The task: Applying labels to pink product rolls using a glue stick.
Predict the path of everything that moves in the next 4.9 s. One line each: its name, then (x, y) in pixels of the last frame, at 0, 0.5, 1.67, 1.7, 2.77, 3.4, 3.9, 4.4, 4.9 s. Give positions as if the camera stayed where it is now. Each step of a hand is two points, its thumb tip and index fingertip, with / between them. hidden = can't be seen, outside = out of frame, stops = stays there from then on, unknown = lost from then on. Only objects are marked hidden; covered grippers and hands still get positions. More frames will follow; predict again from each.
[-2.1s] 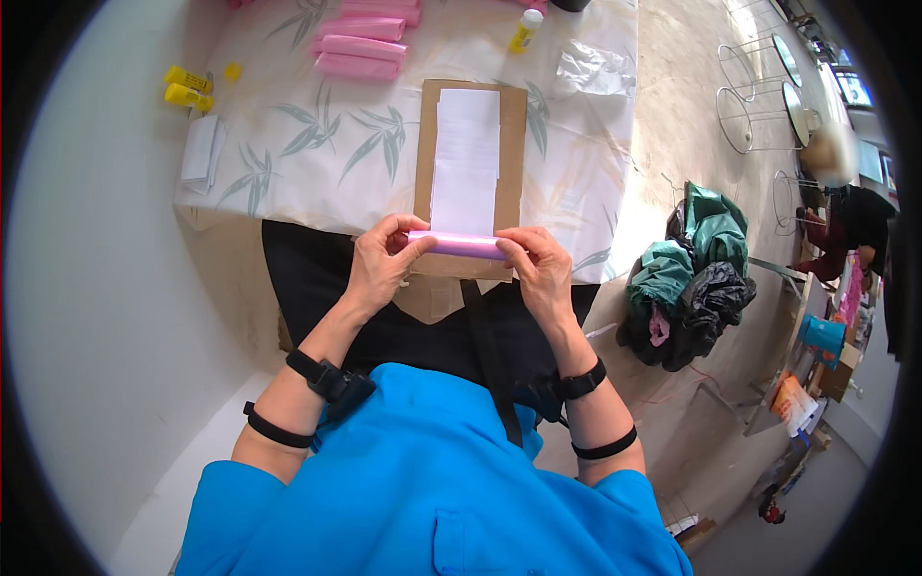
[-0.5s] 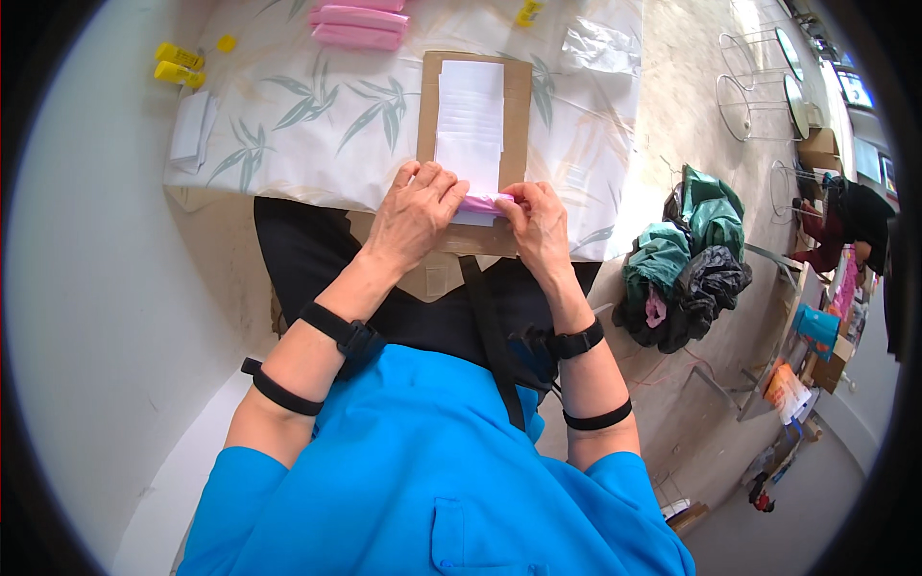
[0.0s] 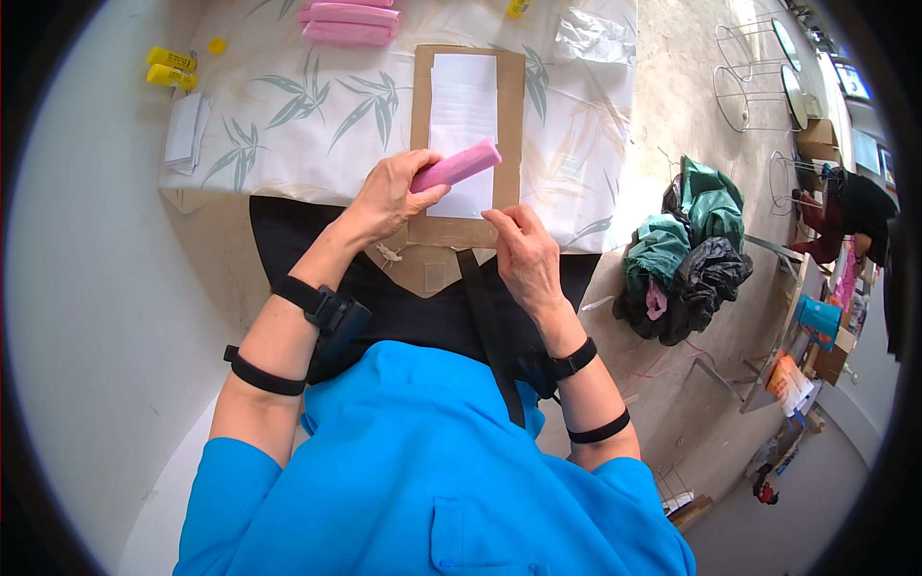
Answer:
pink plastic bag roll: (455, 167) (456, 164) (451, 170) (450, 170) (449, 174) (452, 176) (463, 183) (458, 263) (460, 223)
left hand: (447, 190)/(442, 166) (449, 185)/(444, 164) (442, 189)/(438, 167) (441, 191)/(438, 169) (440, 195)/(437, 176) (443, 195)/(441, 175) (439, 197)/(447, 165) (432, 263)/(453, 246) (435, 231)/(454, 211)
right hand: (504, 232)/(490, 214) (506, 234)/(502, 222) (576, 126)/(585, 124) (578, 113)/(586, 110) (548, 56)/(597, 11) (696, 53)/(642, 29) (556, 178)/(543, 167) (544, 256)/(496, 259) (490, 236)/(495, 219)

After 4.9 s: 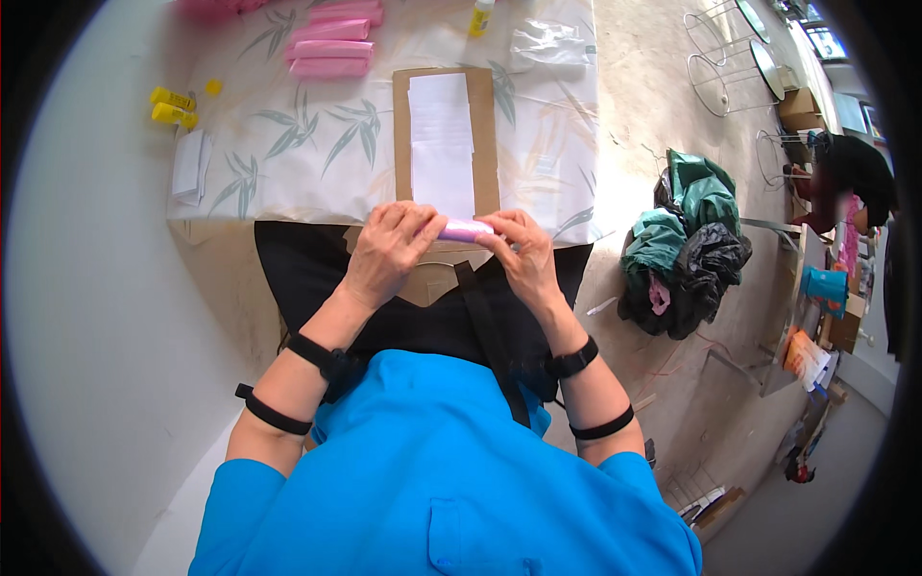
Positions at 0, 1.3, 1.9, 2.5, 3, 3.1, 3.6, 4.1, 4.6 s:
pink plastic bag roll: (448, 229) (442, 203) (447, 202) (450, 199) stops
white-backed printed paper label: (444, 204) (444, 204) (444, 204) (444, 204) (444, 204) (444, 204) (449, 194) (450, 192) (450, 186)
left hand: (425, 239)/(440, 217) (412, 203)/(407, 174) (431, 210)/(446, 196) (439, 201)/(448, 194) (439, 200)/(445, 198) (439, 200)/(445, 198) (437, 198)/(446, 195) (431, 206)/(447, 197) (439, 191)/(446, 184)
right hand: (477, 238)/(481, 223) (473, 209)/(482, 194) (484, 209)/(490, 195) (468, 225)/(465, 226) (464, 225)/(466, 225) (463, 229)/(465, 228) (464, 223)/(468, 217) (492, 215)/(467, 209) (484, 225)/(481, 209)

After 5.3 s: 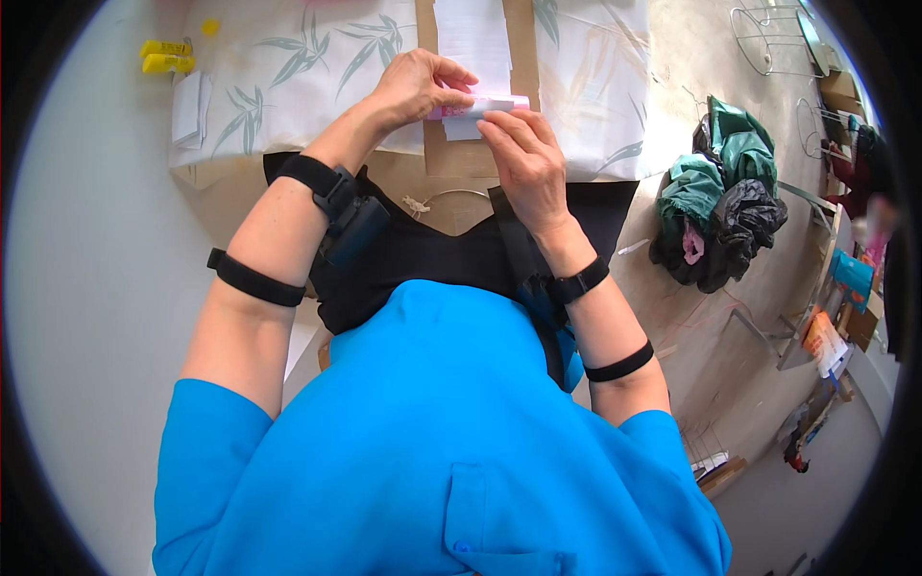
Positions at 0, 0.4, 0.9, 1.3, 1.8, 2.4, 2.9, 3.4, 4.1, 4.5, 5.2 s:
pink plastic bag roll: (477, 107) (480, 107) (470, 101) (472, 99) (483, 83) (514, 63) (393, 143) (375, 170) (374, 199) (371, 195) (342, 192)
white-backed printed paper label: (481, 105) (483, 101) (471, 90) (462, 89) (473, 74) (480, 5) (305, 88) (271, 143) (240, 219) (225, 218) (190, 242)
left hand: (470, 103)/(470, 83) (470, 103)/(470, 85) (451, 134)/(448, 111) (473, 157)/(476, 133) (484, 152)/(479, 129) (507, 177)/(504, 116) (369, 189)/(385, 139) (327, 154)/(361, 181) (338, 185)/(346, 200) (328, 167)/(343, 177) (264, 148)/(309, 178)
right hand: (497, 144)/(488, 123) (487, 143)/(479, 113) (482, 128)/(477, 102) (485, 115)/(478, 94) (498, 94)/(494, 72) (552, 80)/(563, 44) (429, 192)/(394, 150) (405, 246)/(364, 220) (432, 250)/(354, 224) (420, 263)/(353, 228) (404, 287)/(357, 259)

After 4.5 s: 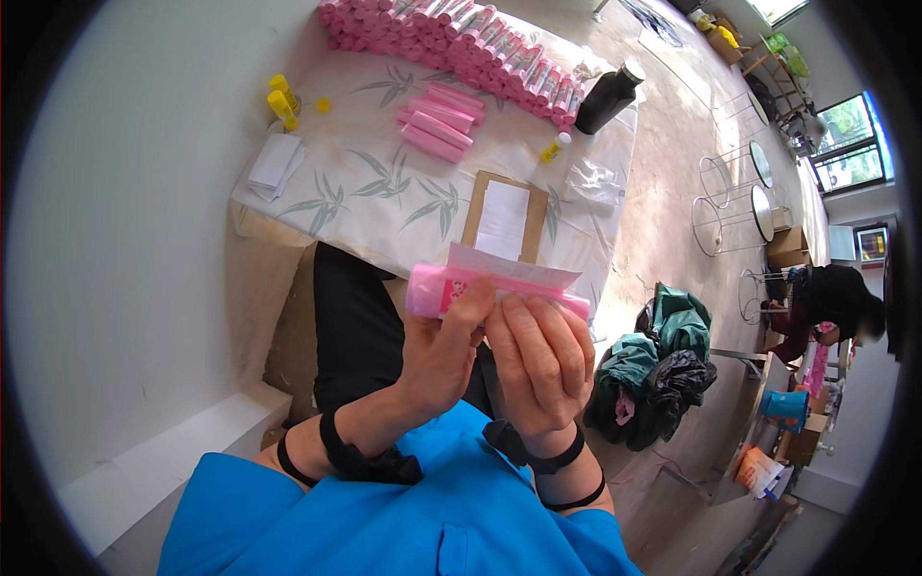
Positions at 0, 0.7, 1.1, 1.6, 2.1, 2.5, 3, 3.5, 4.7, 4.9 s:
pink plastic bag roll: (496, 300) (492, 293) (489, 291) (487, 289) (477, 288) (461, 299) (448, 290) (426, 306) (401, 274) (397, 272)
white-backed printed paper label: (507, 281) (503, 281) (499, 276) (498, 272) (488, 272) (466, 290) (455, 281) (436, 292) (404, 271) (403, 269)
left hand: (477, 281)/(486, 288) (466, 259)/(480, 282) (464, 264)/(480, 285) (457, 266)/(475, 286) (391, 286)/(474, 266) (449, 345)/(472, 265) (457, 340)/(456, 258) (434, 347)/(442, 272) (419, 281)/(417, 260) (404, 269)/(405, 253)
right hand: (499, 337)/(491, 309) (493, 344)/(492, 320) (493, 325)/(489, 301) (492, 319)/(479, 294) (484, 307)/(460, 285) (464, 320)/(443, 301) (466, 308)/(441, 284) (449, 323)/(427, 297) (434, 272)/(448, 254) (433, 275)/(472, 225)

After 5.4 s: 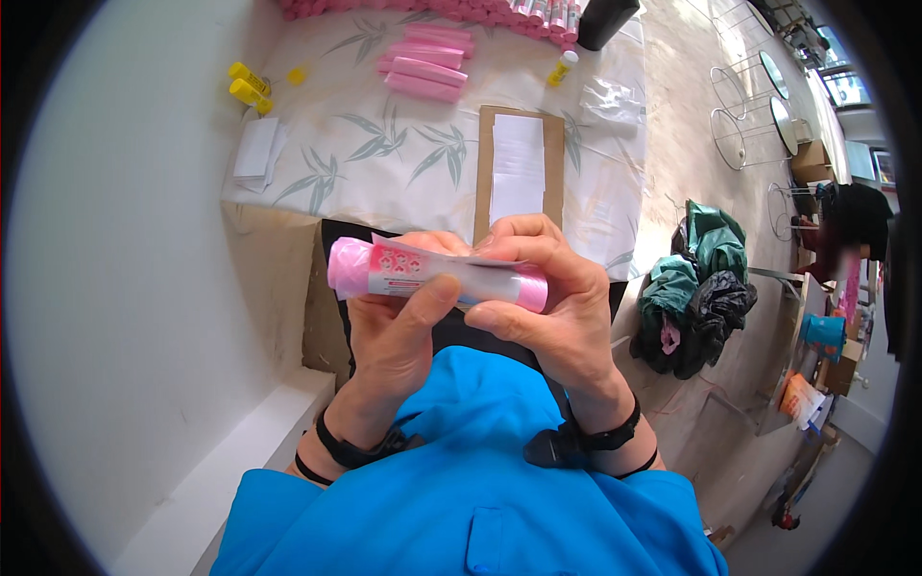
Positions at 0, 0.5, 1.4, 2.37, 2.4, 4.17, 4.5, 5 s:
pink plastic bag roll: (436, 276) (449, 281) (437, 293) (474, 198) (476, 198) (394, 265) (394, 269) (390, 275)
white-backed printed paper label: (444, 271) (455, 275) (443, 293) (486, 208) (487, 208) (397, 265) (398, 271) (392, 278)
left hand: (449, 284)/(452, 261) (459, 285)/(466, 263) (462, 307)/(444, 283) (444, 160)/(495, 179) (444, 157)/(501, 182) (364, 233)/(418, 268) (360, 236)/(419, 277) (348, 242)/(419, 281)
right hand: (470, 331)/(478, 251) (481, 307)/(494, 256) (481, 304)/(478, 273) (501, 259)/(503, 238) (507, 258)/(505, 237) (481, 317)/(463, 310) (479, 319)/(460, 311) (470, 319)/(449, 311)

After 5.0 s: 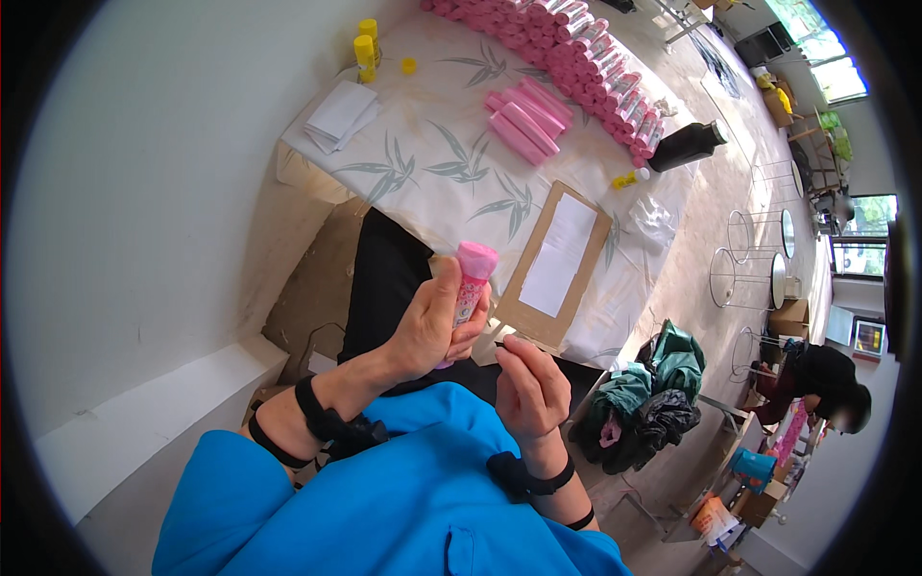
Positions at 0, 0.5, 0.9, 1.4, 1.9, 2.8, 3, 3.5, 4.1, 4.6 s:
pink plastic bag roll: (465, 298) (460, 296) (450, 292) (461, 321) (466, 366) (494, 366) (491, 371) (475, 365) (454, 342) (380, 148)
white-backed printed paper label: (465, 301) (461, 299) (452, 295) (458, 329) (458, 376) (495, 366) (494, 371) (476, 365) (454, 342) (380, 148)
left hand: (444, 252)/(482, 312) (445, 253)/(476, 311) (436, 250)/(464, 307) (462, 286)/(467, 346) (487, 340)/(456, 396) (464, 430)/(492, 348) (473, 420)/(490, 352) (455, 368)/(472, 348) (431, 334)/(452, 328) (379, 166)/(374, 145)
right hand: (505, 361)/(502, 348) (505, 356)/(502, 344) (502, 351)/(498, 338) (487, 348)/(534, 278) (470, 379)/(476, 352) (518, 390)/(535, 351) (517, 396)/(536, 350) (502, 375)/(501, 347) (497, 347)/(477, 321) (495, 315)/(491, 300)

